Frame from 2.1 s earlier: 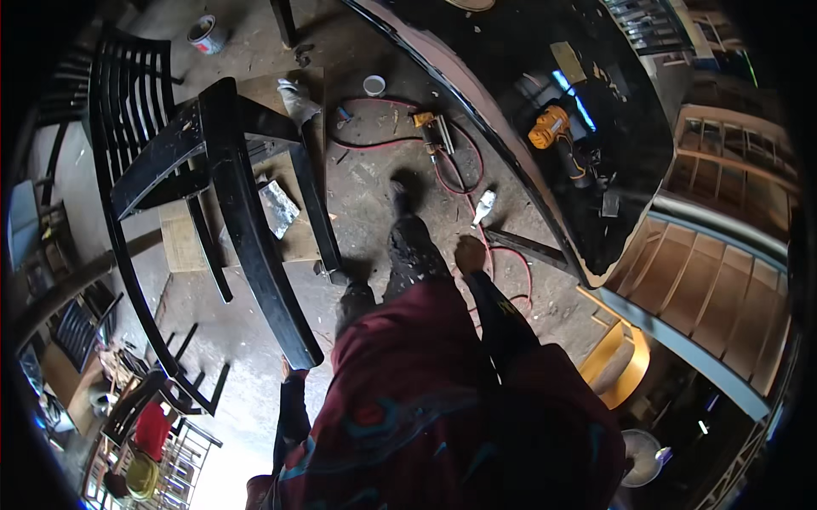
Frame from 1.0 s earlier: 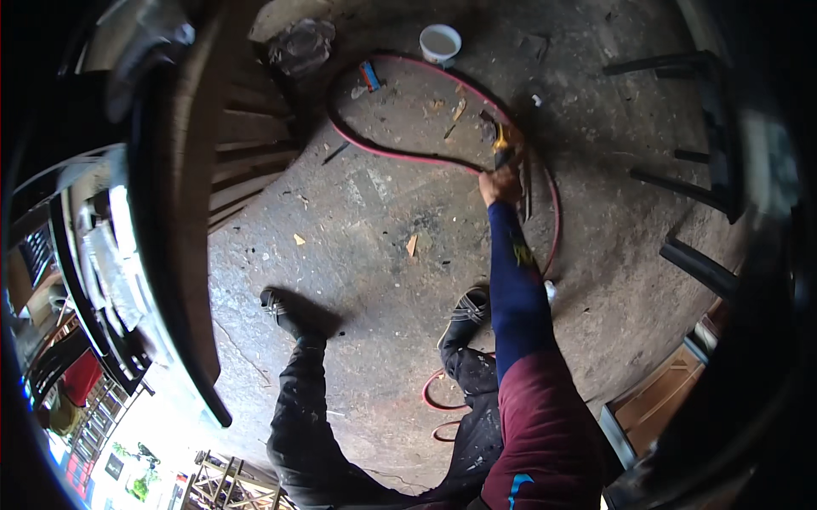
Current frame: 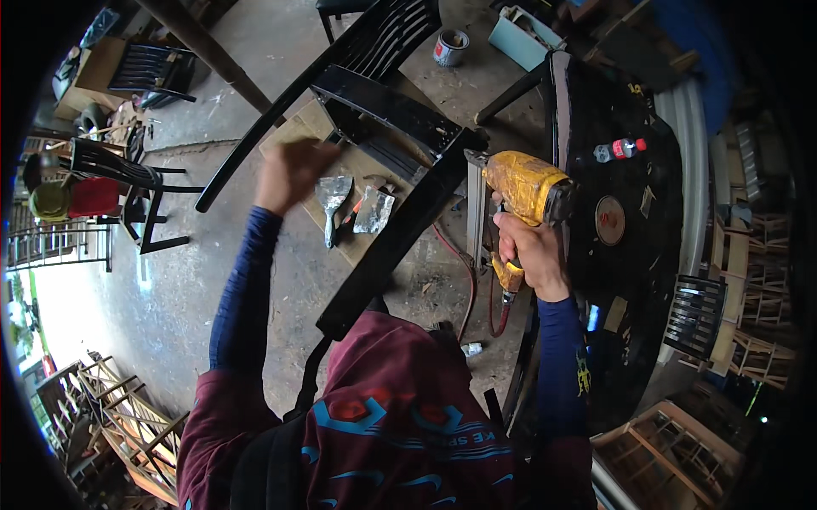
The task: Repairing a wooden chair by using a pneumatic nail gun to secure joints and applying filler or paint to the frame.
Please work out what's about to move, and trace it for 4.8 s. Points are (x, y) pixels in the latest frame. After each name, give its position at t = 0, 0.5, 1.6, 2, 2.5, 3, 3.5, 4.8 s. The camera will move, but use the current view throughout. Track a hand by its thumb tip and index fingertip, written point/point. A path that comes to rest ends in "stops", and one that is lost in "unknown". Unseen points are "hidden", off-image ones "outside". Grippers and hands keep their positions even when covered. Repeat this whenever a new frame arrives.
yellow pneumatic nail gun: (517, 204) (512, 165) (547, 152) (682, 69) (519, 121) (506, 107) (511, 109) (502, 103)
black slat-back chair frame: (377, 115) (387, 126) (399, 128) (393, 118) (382, 106) (380, 94) stops
red air hose: (470, 287) (445, 283) (495, 278) (547, 187) (376, 438) (397, 436) stops
left hand: (326, 160)/(316, 154) (427, 244)/(410, 201) (427, 247)/(420, 195) (430, 237)/(417, 196) (413, 211)/(404, 191) (413, 207)/(405, 186) stops
right hand: (497, 218)/(493, 200) (504, 186)/(496, 175) (538, 181)/(531, 175) (627, 109)/(614, 83) (537, 133)/(499, 113) (530, 129)/(491, 114) (534, 128)/(496, 115) (527, 112)/(494, 108)

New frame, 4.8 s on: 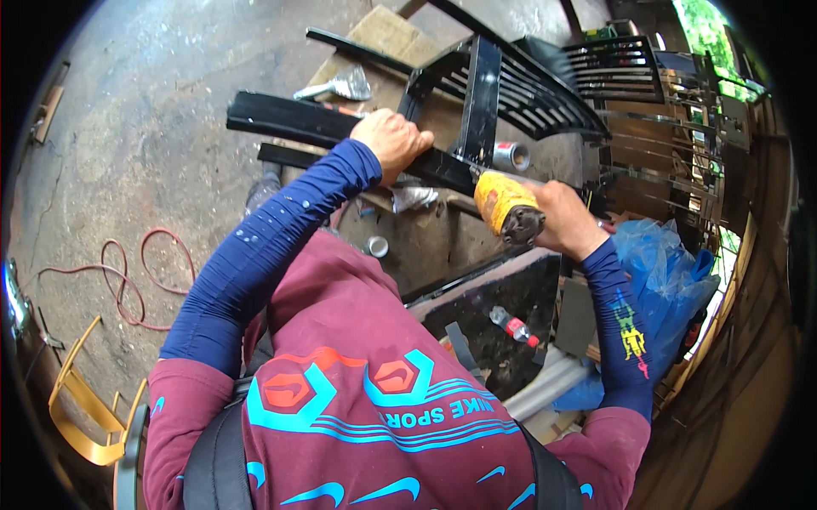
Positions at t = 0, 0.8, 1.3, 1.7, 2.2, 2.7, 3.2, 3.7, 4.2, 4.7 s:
yellow pneumatic nail gun: (508, 205) (518, 212) (514, 215) (518, 210) (524, 202) (515, 200) (518, 194) (502, 198) stops
red air hose: (142, 272) (146, 279) (146, 277) (148, 275) (139, 288) (137, 288) (141, 275) (131, 292) (132, 284) (138, 273)

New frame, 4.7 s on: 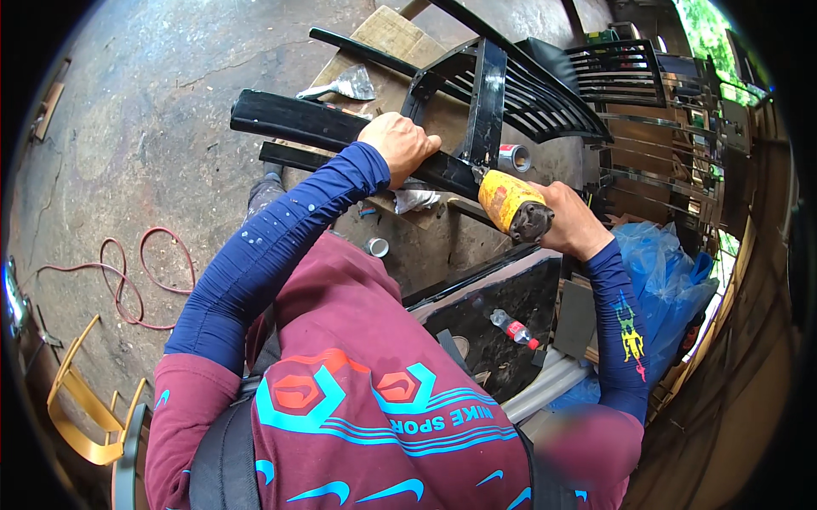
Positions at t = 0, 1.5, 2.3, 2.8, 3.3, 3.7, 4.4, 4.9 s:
yellow pneumatic nail gun: (513, 204) (528, 220) (521, 213) (528, 203) (481, 271) (185, 266) (333, 111) (418, 143)
black slat-back chair frame: (470, 102) (478, 111) (463, 75) (450, 93) (454, 99) (464, 100) (453, 106) (452, 116)
red air hose: (139, 270) (391, 256) (428, 256) (442, 236) (343, 223) (225, 186) (199, 233) (256, 151)
left hand: (401, 161)/(417, 146) (386, 161)/(423, 128) (291, 126)/(343, 105) (417, 19)/(445, 11) (413, 29)/(425, 31) (431, 24)/(471, 18) (473, 128)/(504, 148) (479, 134)/(505, 150)
right hand: (527, 224)/(518, 195) (501, 223)/(509, 223) (503, 217)/(507, 227) (514, 217)/(515, 223) (439, 263)/(438, 267) (185, 247)/(198, 267) (340, 76)/(332, 105) (425, 122)/(414, 160)

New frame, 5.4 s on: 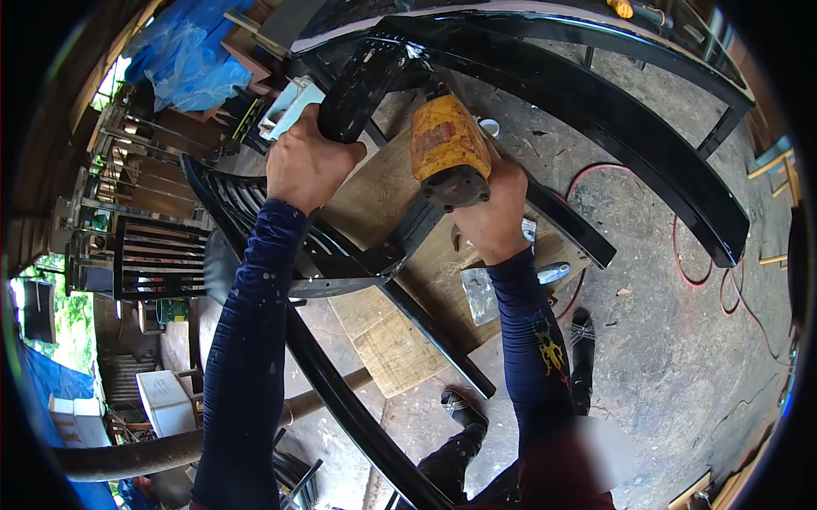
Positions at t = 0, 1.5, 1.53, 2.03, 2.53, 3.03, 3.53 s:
yellow pneumatic nail gun: (449, 147) (448, 155) (449, 155) (447, 150) (475, 189) (648, 334) (699, 287)
black slat-back chair frame: (370, 198) (369, 208) (370, 207) (365, 203) (359, 208) (373, 200) (360, 183)
red air hose: (677, 229) (665, 225) (666, 225) (693, 240) (679, 229) (721, 202) (733, 172)
left hand: (352, 144)/(325, 122) (354, 136)/(327, 111) (354, 136)/(326, 110) (356, 140)/(329, 116) (356, 138)/(326, 117) (351, 154)/(318, 120) (494, 344)/(466, 311)
right hand: (433, 177)/(460, 131) (483, 158)/(479, 126) (483, 158)/(480, 128) (473, 158)/(475, 115) (497, 202)/(502, 162) (645, 336)/(663, 301) (692, 306)/(695, 273)

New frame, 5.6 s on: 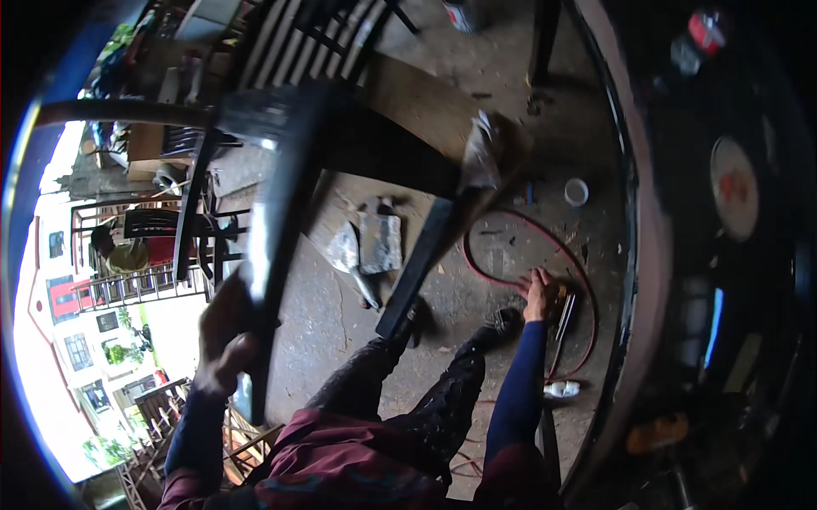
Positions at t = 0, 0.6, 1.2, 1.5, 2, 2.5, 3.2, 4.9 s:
black slat-back chair frame: (313, 140) (391, 119) (209, 275) (189, 353) (261, 353) (309, 331) (308, 339) (305, 336)
red air hose: (581, 274) (523, 421) stops
left hand: (239, 336)/(226, 260) (313, 18)/(305, 16) (99, 209)/(99, 193) (107, 334)/(91, 317) (209, 365)/(197, 329) (266, 363)/(247, 338) (268, 364)/(252, 340) (346, 395)/(340, 384)
right hand: (526, 266)/(525, 264) (483, 158)/(457, 177) (310, 344)/(305, 323) (284, 436)/(294, 415) (374, 401)/(382, 393) (413, 367)/(428, 363) (414, 371)/(424, 372) (414, 379)/(431, 375)

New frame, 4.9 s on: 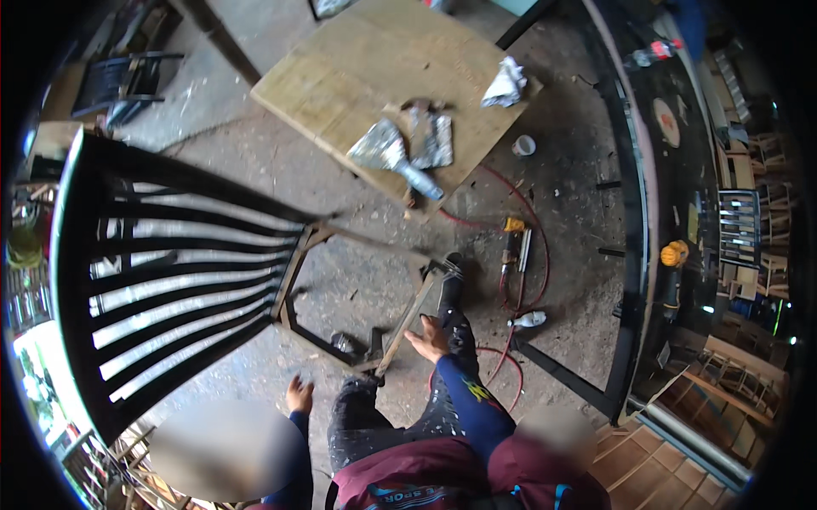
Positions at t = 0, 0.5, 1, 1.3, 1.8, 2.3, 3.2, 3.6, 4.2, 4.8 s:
black slat-back chair frame: (287, 280) (287, 280) (287, 280) (287, 280) (287, 280) (286, 298) (338, 314) stops
small thin metal punch: hidden (483, 30) (454, 46) (443, 54) (429, 63) (394, 69) hidden hidden hidden hidden
left hand: (308, 383)/(293, 374) (339, 385)/(338, 376) (408, 404)/(401, 397) (411, 437)/(406, 435) (356, 383)/(355, 382) (351, 372)/(367, 371) (356, 382)/(358, 378) (366, 372)/(359, 367) (339, 410)/(329, 401) (335, 420)/(330, 412)
right hand: (406, 324)/(420, 315) (606, 228)/(611, 216) (433, 68)/(435, 70) (417, 57)/(419, 53) (441, 53)/(428, 48) (424, 45)/(411, 48) (393, 316)/(388, 316) (450, 358)/(445, 356) (431, 432)/(426, 429) (418, 420)/(412, 415)

